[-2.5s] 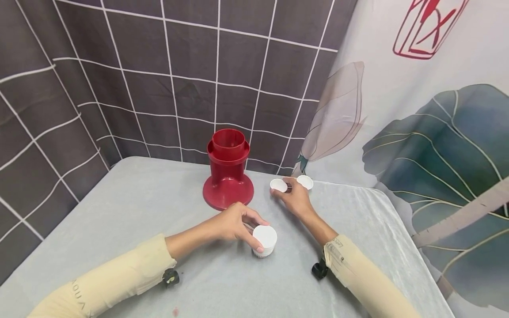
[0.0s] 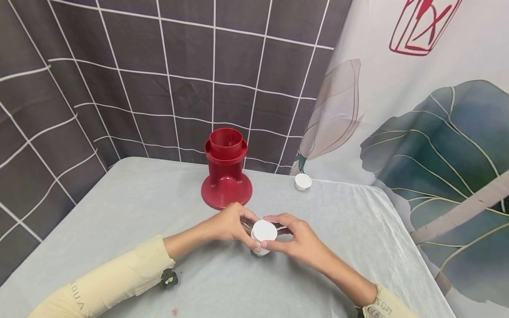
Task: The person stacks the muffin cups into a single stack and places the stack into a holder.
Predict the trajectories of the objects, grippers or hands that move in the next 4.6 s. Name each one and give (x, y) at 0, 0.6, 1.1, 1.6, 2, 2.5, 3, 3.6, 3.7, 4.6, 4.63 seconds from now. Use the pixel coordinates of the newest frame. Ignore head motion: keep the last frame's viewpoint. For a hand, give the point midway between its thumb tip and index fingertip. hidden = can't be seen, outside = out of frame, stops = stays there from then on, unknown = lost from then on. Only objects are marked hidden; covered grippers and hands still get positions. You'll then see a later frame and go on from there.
right hand: (265, 234) (264, 237) (264, 239) (264, 239) (263, 235) (275, 219) (286, 206) (299, 191) (301, 189) (307, 179) (307, 179)

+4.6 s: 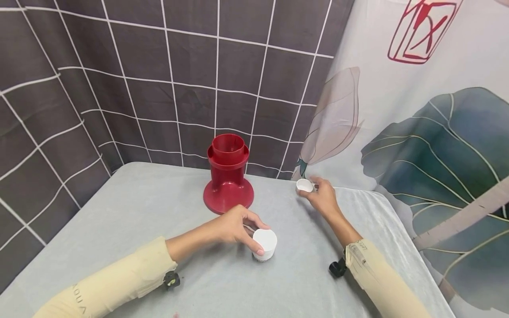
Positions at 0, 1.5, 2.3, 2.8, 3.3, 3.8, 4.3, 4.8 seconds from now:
white paper muffin cup: (304, 186) (299, 191) (295, 192) (290, 194) (284, 200) (279, 206) (271, 222) (267, 237)
right hand: (308, 184) (302, 191) (298, 192) (293, 195) (287, 202) (282, 208) (275, 224) (270, 238)

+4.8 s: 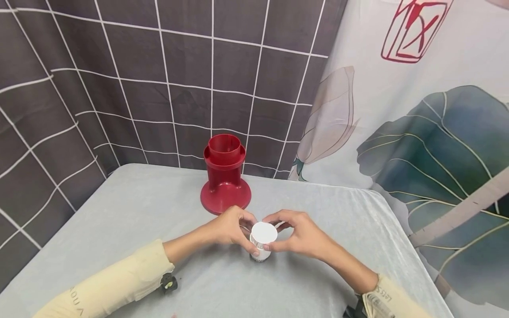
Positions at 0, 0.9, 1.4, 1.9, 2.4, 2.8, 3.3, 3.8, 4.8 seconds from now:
stack of white muffin cups: (262, 252) (261, 251) (261, 252) (261, 252) (260, 252) (259, 251) (261, 249) (259, 230) (240, 186)
white paper muffin cup: (263, 236) (262, 239) (262, 239) (262, 239) (260, 240) (259, 240) (262, 237) (259, 218) (241, 171)
left hand: (264, 243) (264, 243) (263, 245) (262, 248) (260, 249) (259, 247) (262, 242) (259, 221) (240, 170)
right hand: (267, 238) (265, 244) (264, 244) (264, 243) (262, 244) (263, 243) (266, 241) (264, 221) (246, 172)

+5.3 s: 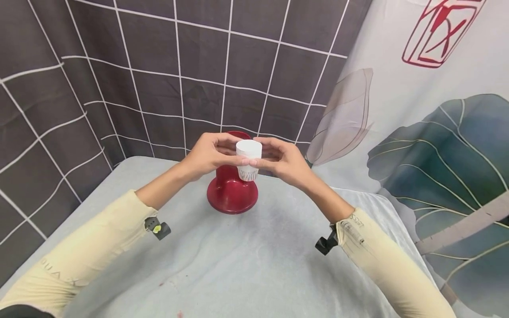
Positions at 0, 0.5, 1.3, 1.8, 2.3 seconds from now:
stack of white muffin cups: (248, 169) (247, 160) (244, 138) (239, 134) (238, 139)
white paper muffin cup: (249, 152) (247, 141) (245, 120) (241, 116) (238, 125)
left hand: (249, 152) (247, 141) (243, 116) (239, 113) (237, 122)
right hand: (255, 153) (253, 142) (250, 120) (246, 115) (244, 123)

